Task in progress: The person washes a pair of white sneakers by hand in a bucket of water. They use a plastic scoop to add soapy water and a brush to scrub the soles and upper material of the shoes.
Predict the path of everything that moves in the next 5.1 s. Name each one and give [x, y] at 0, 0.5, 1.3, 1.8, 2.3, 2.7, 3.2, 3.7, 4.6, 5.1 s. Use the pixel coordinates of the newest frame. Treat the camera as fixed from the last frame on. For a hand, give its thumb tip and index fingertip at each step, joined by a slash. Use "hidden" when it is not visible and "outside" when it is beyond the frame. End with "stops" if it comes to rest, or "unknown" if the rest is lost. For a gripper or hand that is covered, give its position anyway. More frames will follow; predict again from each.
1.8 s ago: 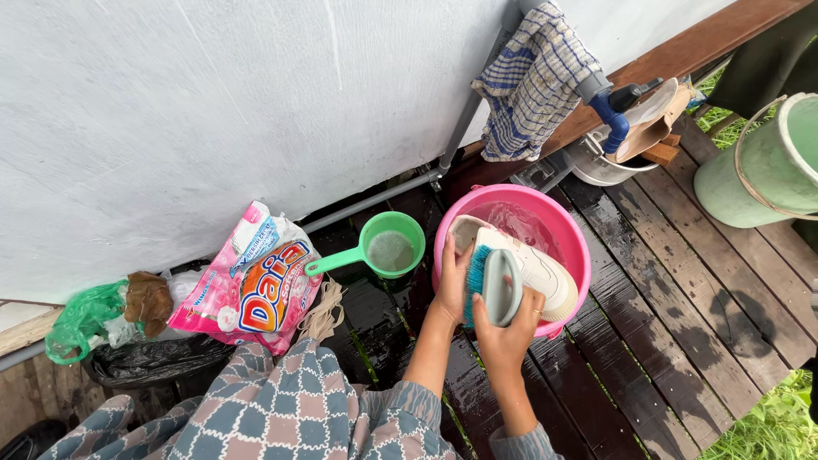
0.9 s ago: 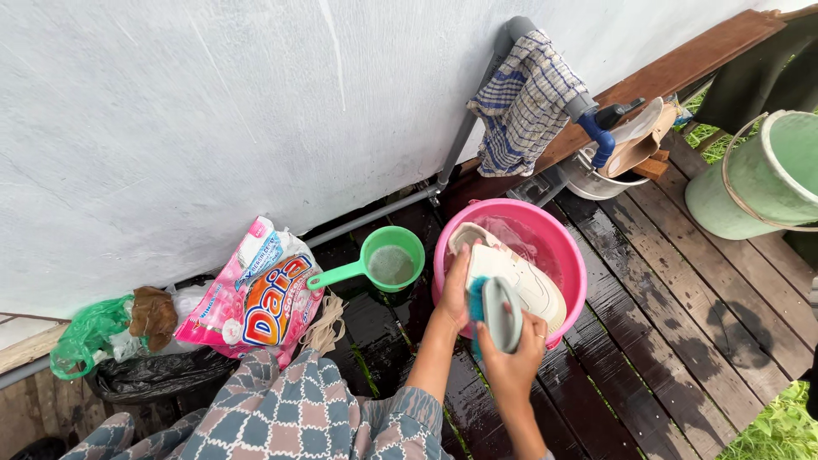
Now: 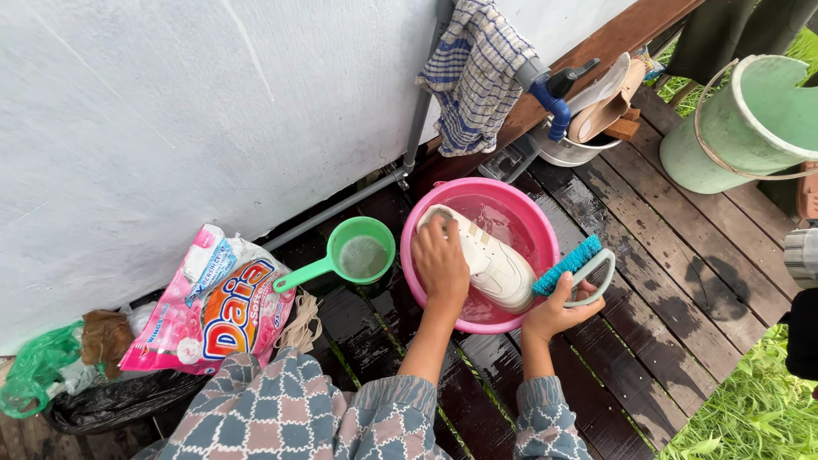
white sneaker with beige stripes: [486, 259] [474, 259] [483, 252] [497, 221] [501, 219] [509, 225] [499, 222] [519, 215] [514, 227] [512, 232]
grey scrub brush with blue bristles: [576, 271] [568, 265] [581, 272] [599, 287] [576, 261] [575, 256] [571, 251] [569, 263] [571, 275] [571, 271]
left hand: [448, 250]/[449, 228] [453, 271]/[445, 266] [489, 275]/[469, 256] [490, 232]/[488, 232] [460, 217]/[488, 204] [463, 213]/[490, 204] [453, 207]/[479, 193] [546, 254]/[551, 248] [517, 263]/[514, 260] [508, 264]/[506, 269]
right hand: [571, 275]/[582, 285] [559, 272]/[575, 277] [573, 276]/[584, 284] [586, 284]/[600, 298] [554, 264]/[581, 276] [550, 261]/[574, 273] [543, 259]/[571, 265] [546, 261]/[574, 266] stops

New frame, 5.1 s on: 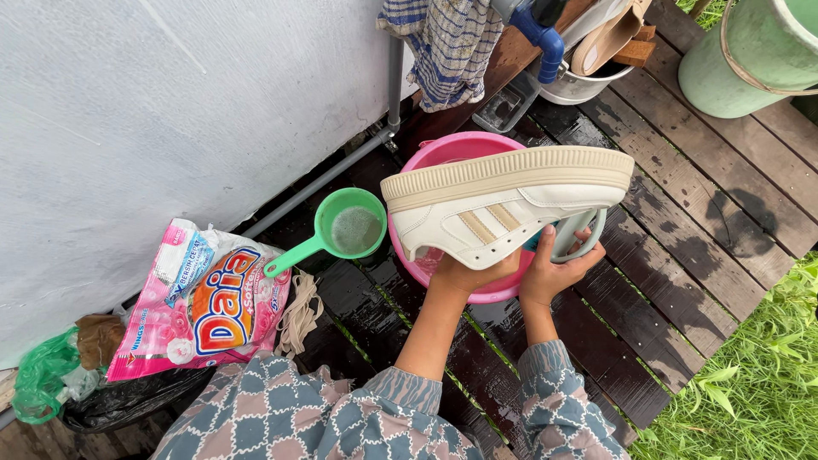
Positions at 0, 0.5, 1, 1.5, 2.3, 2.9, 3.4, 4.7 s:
white sneaker with beige stripes: [504, 199] [454, 201] [452, 216] [439, 201] [440, 197] [444, 198] [474, 222] [483, 212]
grey scrub brush with blue bristles: [573, 236] [568, 221] [569, 220] [502, 226] [453, 235] [466, 230] [550, 230] [552, 323]
left hand: [501, 235]/[499, 241] [469, 217]/[463, 199] [422, 227]/[444, 203] [429, 212]/[447, 194] [447, 232]/[443, 201] [450, 233]/[450, 204] [462, 255]/[469, 230] [493, 245]/[491, 225]
right hand: [550, 227]/[580, 231] [551, 226]/[579, 233] [553, 223]/[579, 233] [496, 238]/[522, 222] [466, 249]/[458, 212] [470, 254]/[468, 210] [540, 250]/[565, 222] [539, 319]/[570, 328]

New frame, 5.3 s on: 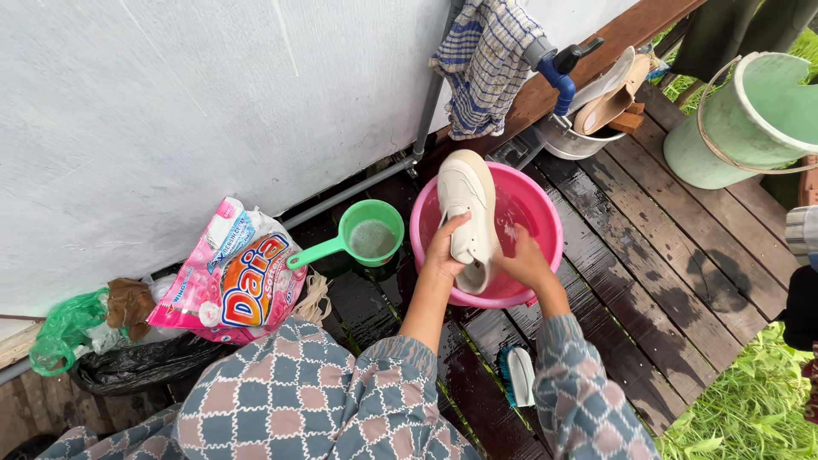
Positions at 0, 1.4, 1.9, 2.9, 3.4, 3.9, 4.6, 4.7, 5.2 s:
white sneaker with beige stripes: [468, 217] [476, 224] [522, 231] [485, 221] [489, 216] [506, 218] [478, 235] [472, 231] [453, 230]
left hand: [466, 215]/[472, 207] [502, 241]/[489, 220] [504, 272]/[503, 232] [476, 226]/[472, 216] [476, 221]/[481, 221] [477, 247]/[481, 220] [439, 251]/[458, 230] [435, 245]/[453, 220] [427, 237]/[446, 214]
right hand: [498, 257]/[514, 226] [502, 236]/[523, 208] [522, 226]/[551, 215] [572, 244]/[542, 221] [568, 253]/[552, 231] [578, 240]/[561, 219] [556, 249]/[535, 226] [547, 249]/[528, 227] [525, 241]/[506, 228]

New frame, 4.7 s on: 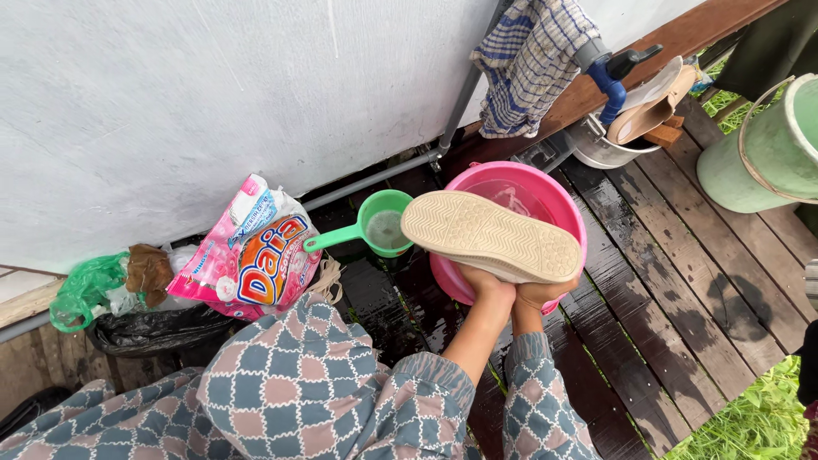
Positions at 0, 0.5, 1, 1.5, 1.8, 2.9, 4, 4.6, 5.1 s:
white sneaker with beige stripes: [492, 238] [472, 235] [470, 233] [476, 237] [479, 214] [484, 217] [489, 222] [492, 224] [502, 219]
left hand: [452, 248]/[473, 224] [444, 239]/[466, 217] [461, 223]/[487, 215] [493, 223]/[493, 213] [462, 198]/[474, 191] [479, 201]/[499, 188] [488, 204]/[507, 192] [495, 205]/[512, 195] [493, 203]/[504, 193]
right hand: [568, 265]/[550, 240] [545, 254]/[527, 239] [524, 256]/[536, 246] [518, 250]/[506, 236] [565, 280]/[545, 250] [542, 299]/[560, 264] [536, 305]/[560, 272] [538, 308]/[562, 279] [521, 309]/[563, 278]

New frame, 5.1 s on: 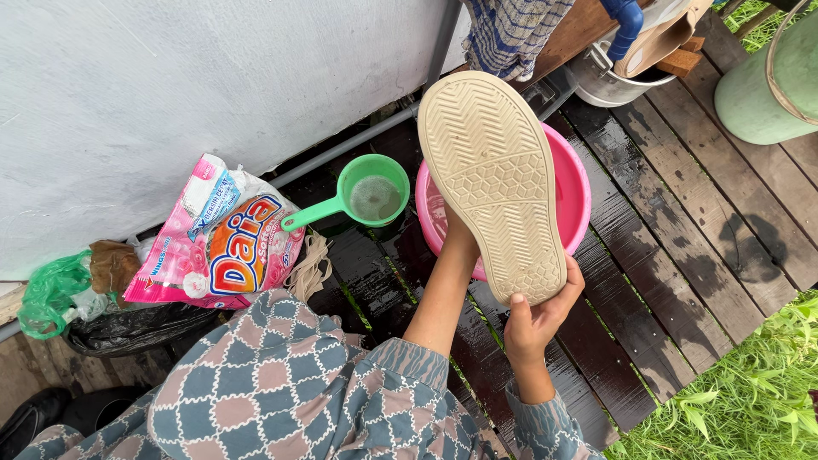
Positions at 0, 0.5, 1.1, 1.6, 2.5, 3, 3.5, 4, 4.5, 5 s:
white sneaker with beige stripes: [493, 187] [511, 188] [501, 183] [552, 178] [572, 180] [556, 198] [574, 196] [606, 199] [578, 200] [428, 201]
left hand: [483, 167]/[496, 153] [477, 163]/[501, 155] [452, 172]/[474, 158] [493, 215]/[487, 199] [473, 208]/[480, 202] [519, 216]/[504, 201] [481, 220]/[483, 192] [472, 228]/[466, 196] [497, 203]/[507, 200] [422, 257]/[366, 170]
right hand: [517, 291]/[564, 252] [520, 299]/[561, 258] [488, 280]/[574, 233] [534, 257]/[573, 217] [550, 270]/[555, 222] [517, 275]/[560, 220] [535, 268]/[559, 224] [565, 264]/[563, 222] [570, 270]/[544, 226] [483, 226]/[399, 245]

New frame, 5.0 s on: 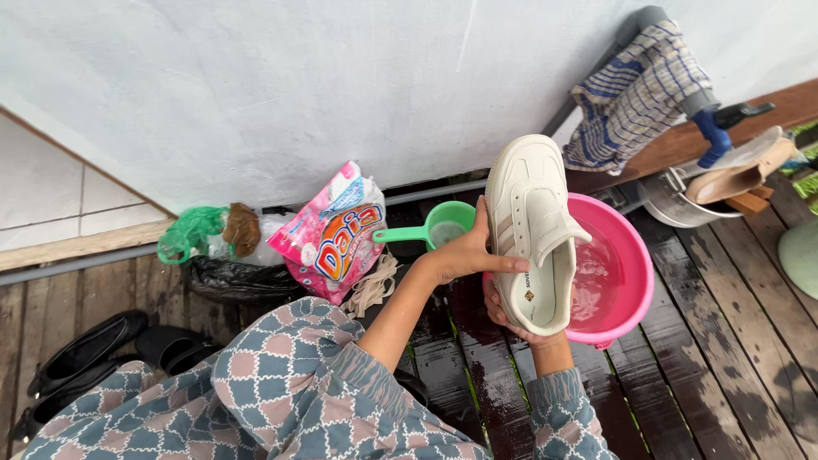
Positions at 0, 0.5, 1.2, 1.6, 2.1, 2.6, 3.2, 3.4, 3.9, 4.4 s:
white sneaker with beige stripes: [533, 230] [482, 217] [531, 210] [591, 209] [606, 226] [592, 228] [601, 234] [602, 233] [614, 246] [576, 276]
left hand: [526, 266]/[482, 195] [461, 289]/[419, 184] [478, 284]/[470, 260] [526, 323]/[533, 298] [542, 291]/[545, 282] [564, 319]/[568, 306] [576, 314]/[578, 304] [570, 304]/[573, 298] [553, 256]/[543, 258] [558, 271]/[568, 269]
right hand: [572, 264]/[497, 259] [496, 253]/[461, 237] [551, 278]/[529, 234] [590, 277]/[572, 237] [602, 283]/[579, 248] [600, 288]/[583, 260] [607, 294]/[574, 263] [611, 294]/[577, 260] [621, 303]/[575, 267] [570, 332]/[520, 329]

